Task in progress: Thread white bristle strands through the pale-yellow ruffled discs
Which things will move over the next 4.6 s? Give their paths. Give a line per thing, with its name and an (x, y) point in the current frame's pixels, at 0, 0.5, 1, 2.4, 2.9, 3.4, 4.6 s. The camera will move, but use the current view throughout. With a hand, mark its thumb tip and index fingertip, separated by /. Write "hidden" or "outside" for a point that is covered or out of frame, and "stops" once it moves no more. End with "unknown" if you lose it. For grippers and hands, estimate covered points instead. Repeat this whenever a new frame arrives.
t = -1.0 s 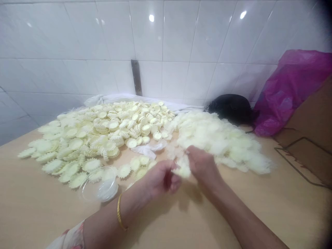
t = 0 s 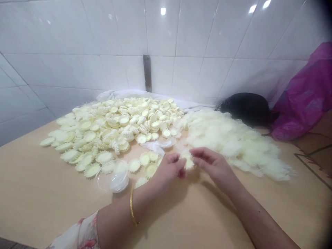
pale-yellow ruffled disc: (188, 163) (195, 170) (193, 166) (195, 169) (193, 169) (191, 166) (189, 165)
left hand: (189, 160)/(184, 167) (196, 166)/(189, 175) (194, 165)/(187, 172) (195, 168)/(190, 175) (195, 167)/(189, 174) (192, 164)/(188, 171) (191, 158)/(188, 167)
right hand: (192, 159)/(191, 155) (191, 157)/(195, 166) (197, 151)/(196, 161) (194, 155)/(195, 165) (191, 161)/(192, 165) (193, 157)/(191, 164) (190, 159)/(193, 168)

